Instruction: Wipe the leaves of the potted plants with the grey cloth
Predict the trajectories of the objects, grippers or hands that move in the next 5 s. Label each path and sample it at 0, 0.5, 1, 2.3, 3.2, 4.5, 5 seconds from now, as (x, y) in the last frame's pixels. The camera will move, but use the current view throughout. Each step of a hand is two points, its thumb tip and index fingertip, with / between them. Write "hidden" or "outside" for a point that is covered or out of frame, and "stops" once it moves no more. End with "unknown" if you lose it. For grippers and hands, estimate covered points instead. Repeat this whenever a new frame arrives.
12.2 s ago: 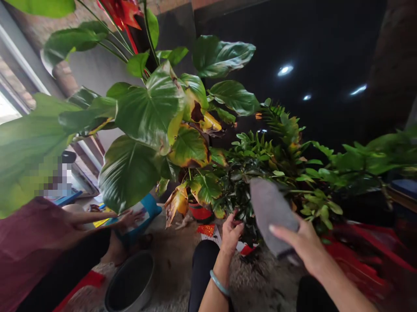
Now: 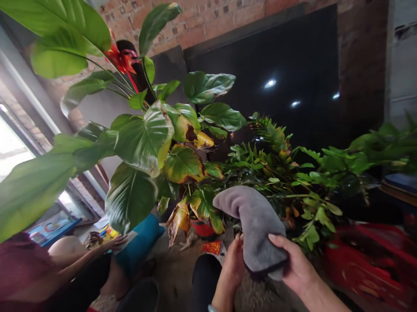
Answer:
grey cloth: (257, 227) (271, 258) (273, 260) (279, 226) (282, 241) (265, 204) (267, 223)
right hand: (267, 240)/(264, 239) (275, 277)/(275, 274) unknown

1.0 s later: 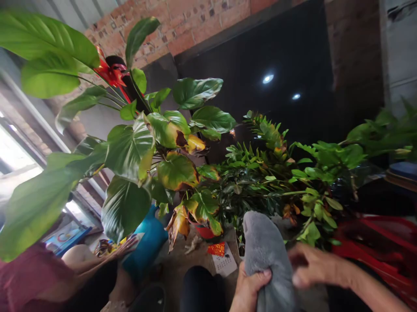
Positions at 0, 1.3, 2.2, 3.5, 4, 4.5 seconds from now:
grey cloth: (268, 260) (271, 225) (275, 240) (257, 204) (259, 223) (239, 232)
left hand: (266, 271)/(265, 258) (274, 229)/(269, 215) (274, 246)/(270, 232) (259, 221)/(254, 200) (255, 242)/(251, 214) (240, 246)/(234, 220)

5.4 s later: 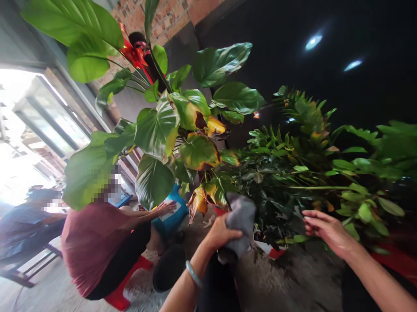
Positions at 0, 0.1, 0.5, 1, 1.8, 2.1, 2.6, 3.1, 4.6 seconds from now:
grey cloth: (239, 225) (241, 243) (239, 208) (244, 195) (281, 230) (271, 164) (283, 162) (293, 181) (266, 250)
left hand: (241, 234)/(239, 218) (243, 248)/(242, 229) (246, 216)/(239, 204) (252, 205)/(242, 192) (283, 248)/(276, 223) (279, 178)/(266, 163) (285, 181)/(276, 162) (288, 198)/(281, 171) (257, 263)/(260, 233)
right hand: (303, 221)/(304, 214) (305, 221)/(306, 214) (303, 219)/(304, 214) (306, 223)/(303, 216) (315, 211)/(306, 214) (317, 207)/(302, 211) (322, 206)/(311, 212) (321, 204)/(314, 214) (311, 225)/(313, 220)

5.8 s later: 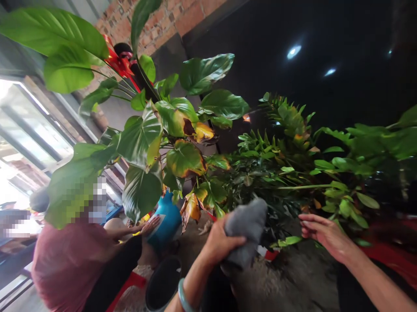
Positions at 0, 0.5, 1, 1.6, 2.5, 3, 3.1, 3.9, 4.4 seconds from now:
grey cloth: (246, 231) (271, 232) (286, 211) (286, 215) (282, 231) (267, 233) (271, 250) (216, 192) (217, 199)
left hand: (246, 243)/(240, 216) (269, 251)/(261, 216) (284, 224)/(278, 201) (279, 229)/(279, 202) (273, 251)/(275, 224) (266, 254)/(266, 226) (262, 268)/(264, 235) (220, 200)/(212, 188) (219, 209)/(211, 191)
right hand: (300, 225)/(301, 218) (298, 223)/(298, 217) (298, 222)/(302, 219) (300, 223)/(306, 222) (300, 225)/(302, 221) (296, 227)/(293, 222) stops

